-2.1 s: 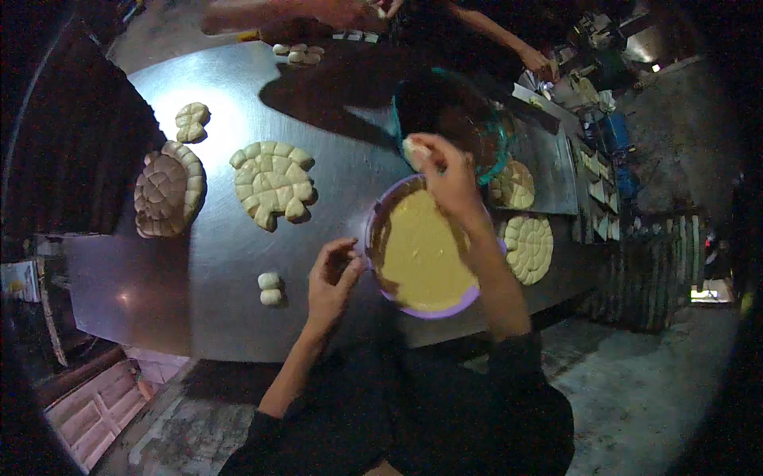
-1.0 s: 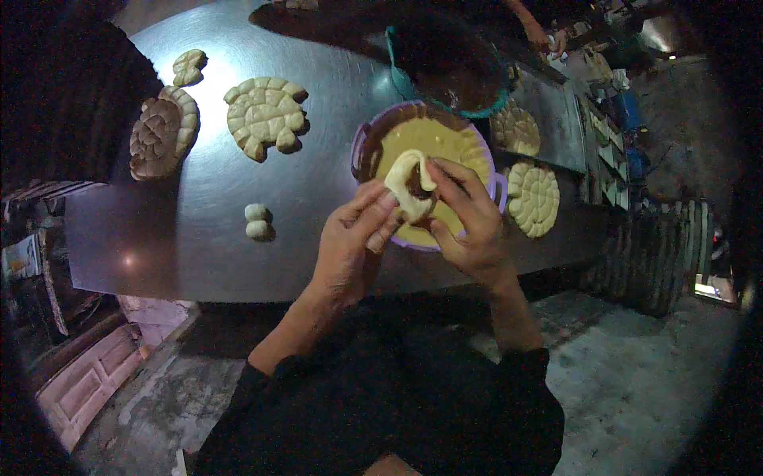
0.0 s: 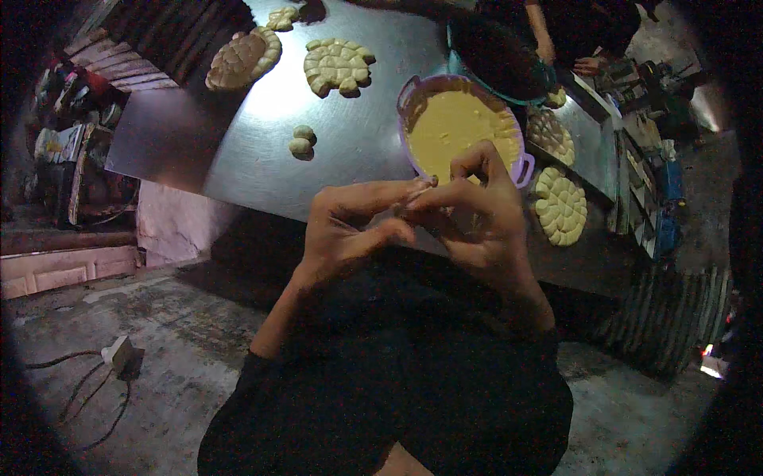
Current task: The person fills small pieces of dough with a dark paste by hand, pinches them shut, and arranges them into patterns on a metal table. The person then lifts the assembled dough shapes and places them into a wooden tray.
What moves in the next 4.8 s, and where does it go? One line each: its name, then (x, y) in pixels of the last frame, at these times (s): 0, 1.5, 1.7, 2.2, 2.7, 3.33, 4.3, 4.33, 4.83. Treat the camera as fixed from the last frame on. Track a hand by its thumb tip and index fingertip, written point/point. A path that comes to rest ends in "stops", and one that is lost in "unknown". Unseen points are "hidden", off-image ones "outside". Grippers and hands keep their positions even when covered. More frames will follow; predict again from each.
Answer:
pale dough piece: (408, 208) (320, 147) stops
pale dough piece: hidden (358, 90) (319, 107) (410, 198) (394, 173) (473, 82) (441, 113) (443, 121) (423, 208)
left hand: (414, 212)/(421, 190) (268, 149)/(272, 146) (274, 161)/(279, 155) (396, 204)/(396, 179) (413, 224)/(419, 147) (390, 98)/(394, 95) (439, 127)/(442, 103) (441, 135)/(443, 110) (419, 170)/(428, 175)
right hand: (429, 215)/(426, 193) (348, 87)/(366, 84) (307, 110)/(322, 104) (410, 211)/(416, 184) (424, 163)/(419, 117) (470, 65)/(472, 68) (463, 146)/(451, 103) (461, 152)/(453, 112) (439, 221)/(437, 208)

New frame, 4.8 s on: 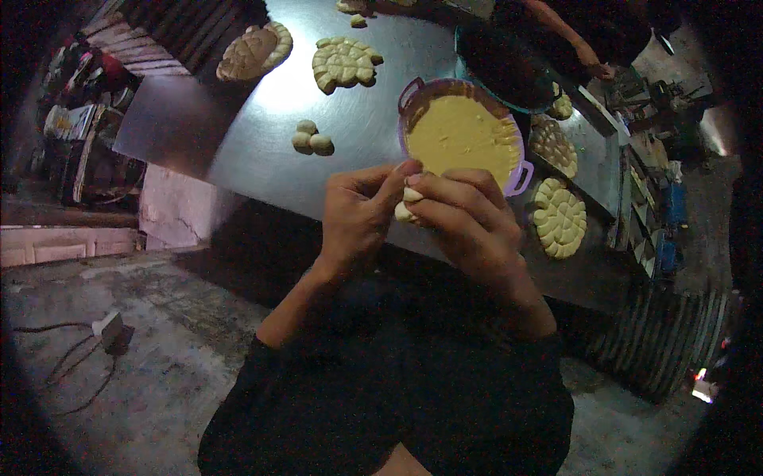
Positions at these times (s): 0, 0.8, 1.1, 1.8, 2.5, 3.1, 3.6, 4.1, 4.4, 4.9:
pale dough piece: (409, 203) (322, 144) (315, 168) (325, 131) stops
pale dough piece: (325, 86) (325, 86) (325, 86) (325, 83) (360, 174) (405, 90) (433, 42) (479, 69) (407, 39) (421, 93)
left hand: (406, 165)/(417, 172) (307, 128)/(336, 134) (310, 150)/(317, 148) (264, 146)/(268, 140) (353, 170)/(343, 150) (442, 251)/(464, 170) (397, 62)/(387, 48) (402, 65)/(409, 61) (396, 51)/(420, 63) (422, 121)/(424, 97)
right hand: (423, 217)/(420, 201) (318, 162)/(314, 106) (308, 167)/(321, 145) (336, 99)/(348, 99) (372, 200)/(384, 155) (443, 176)/(448, 147) (444, 53)/(447, 41) (495, 53)/(487, 72) (435, 45)/(437, 37) (436, 124)/(434, 99)

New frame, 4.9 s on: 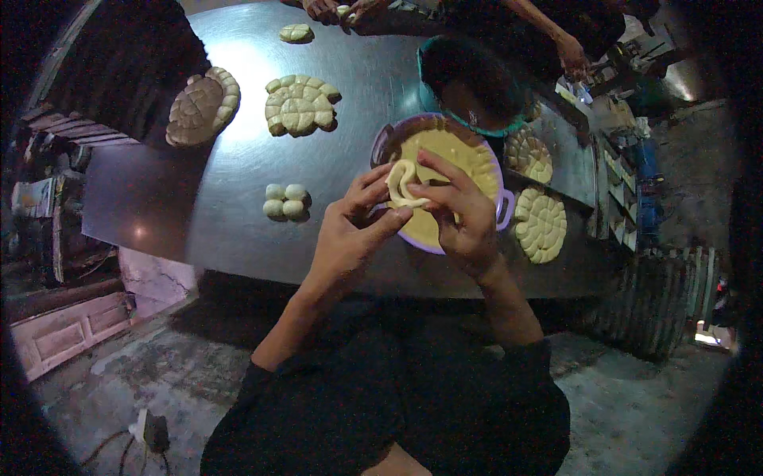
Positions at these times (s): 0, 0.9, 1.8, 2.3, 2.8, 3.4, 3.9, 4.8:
pale dough piece: (405, 186) hidden (326, 208) (313, 208) stops
pale dough piece: hidden hidden (321, 118) (321, 118) (323, 172) (449, 292) (421, 200) (403, 110)
left hand: (408, 214)/(405, 175) (413, 306)/(416, 282) (285, 213)/(276, 189) (237, 212)/(237, 201) (270, 249)/(268, 234) (440, 342)/(445, 299) (386, 242)/(366, 193) (348, 130)/(372, 132)
right hand: (421, 205)/(417, 182) (422, 307)/(429, 279) (329, 219)/(334, 204) (337, 158)/(345, 151) (316, 175)/(330, 168) (429, 294)/(423, 261) (438, 193)/(429, 164) (427, 102)/(437, 84)

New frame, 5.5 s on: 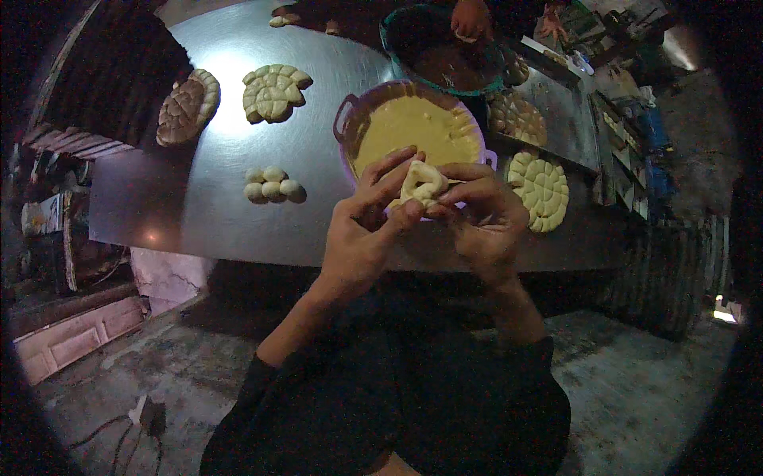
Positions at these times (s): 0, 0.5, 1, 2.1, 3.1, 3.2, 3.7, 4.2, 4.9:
pale dough piece: (421, 187) (421, 284) (318, 255) (293, 172) stops
pale dough piece: hidden hidden hidden (298, 94) (389, 235) (407, 231) (358, 170) (425, 81) (376, 122)
left hand: (420, 203)/(419, 161) (410, 246)/(413, 233) (323, 228)/(336, 215) (238, 201)/(236, 191) (368, 256)/(367, 235) (403, 277)/(391, 234) (372, 188)/(348, 129) (335, 119)/(340, 109) (344, 119)/(367, 120)
right hand: (426, 222)/(435, 185) (426, 285)/(427, 277) (334, 284)/(313, 239) (306, 126)/(318, 118) (391, 251)/(394, 227) (414, 252)/(414, 223) (387, 165)/(385, 121) (416, 59)/(423, 65) (386, 144)/(389, 107)

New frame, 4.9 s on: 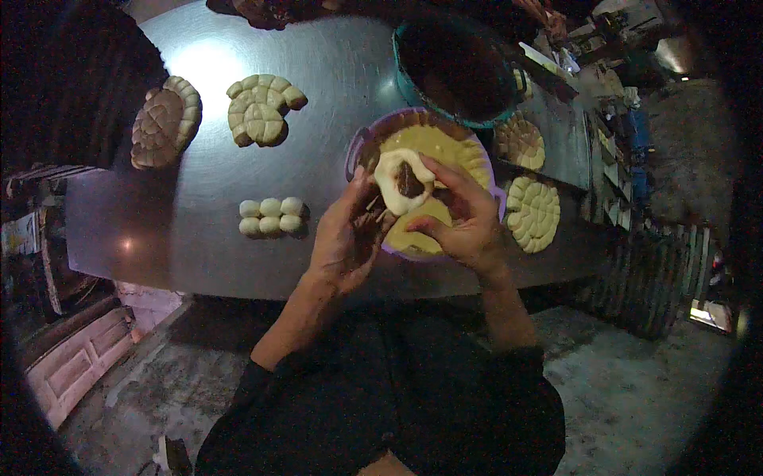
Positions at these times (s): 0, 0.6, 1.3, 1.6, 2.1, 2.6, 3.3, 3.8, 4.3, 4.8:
pale dough piece: (404, 181) (429, 307) (367, 322) (316, 279) (322, 229) (311, 223) stops
pale dough piece: (294, 99) (294, 99) (294, 99) (294, 99) (294, 99) (308, 92) (345, 100) (398, 116) (440, 98) (396, 181)
left hand: (369, 178)/(391, 173) (420, 295)/(429, 276) (367, 302)/(369, 280) (305, 267)/(321, 265) (276, 235)/(278, 223) (264, 266)/(263, 253) (421, 409)/(426, 380) (384, 228)/(348, 178) (360, 162)/(370, 152) (369, 184)/(387, 175)
right hand: (418, 213)/(421, 168) (443, 339)/(445, 330) (381, 349)/(376, 315) (318, 289)/(308, 256) (332, 229)/(331, 222) (304, 91)/(323, 88) (392, 368)/(371, 312) (404, 136)/(403, 98) (448, 84)/(437, 85) (414, 207)/(414, 170)

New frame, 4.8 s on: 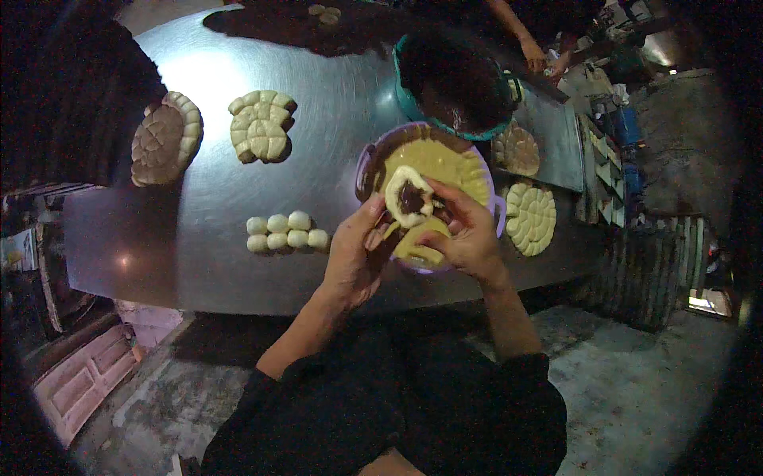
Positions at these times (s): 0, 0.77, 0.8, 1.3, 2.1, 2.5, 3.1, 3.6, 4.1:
pale dough piece: (277, 240) (277, 240) (277, 240) (277, 240) (277, 240) (260, 240) (234, 240) (211, 240) hidden
pale dough piece: (278, 223) (278, 223) (278, 223) (278, 223) (278, 223) (262, 223) (238, 223) (216, 224) hidden
pale dough piece: (297, 238) (297, 238) (297, 238) (297, 238) (297, 238) (279, 241) (252, 245) (227, 249) hidden
pale dough piece: (299, 220) (299, 220) (299, 220) (299, 220) (299, 220) (283, 224) (258, 231) (235, 238) hidden
pale dough piece: (317, 239) (317, 239) (317, 239) (317, 239) (317, 239) (324, 241) (279, 254) (238, 267) hidden
pale dough piece: (409, 198) (447, 372) (448, 374) (384, 362) (333, 229) (325, 225) (287, 240) (251, 255) hidden
pale dough piece: (256, 226) (256, 226) (256, 226) (256, 226) (256, 226) (265, 224) (237, 214) (211, 204) hidden
pale dough piece: (256, 243) (256, 243) (256, 243) (256, 243) hidden hidden hidden (191, 230) hidden
left hand: (382, 201)/(397, 191) (429, 338)/(428, 328) (429, 340)/(428, 331) (367, 328)/(369, 310) (289, 249)/(276, 217) (307, 238)/(314, 205) (265, 240)/(258, 212) (182, 193)/(182, 170) (89, 301)/(91, 286)
right hand: (425, 222)/(424, 186) (447, 370)/(450, 362) (447, 370)/(450, 362) (388, 365)/(384, 338) (334, 239)/(342, 225) (326, 246)/(323, 205) (287, 253)/(264, 231) (219, 213)/(214, 223) unknown

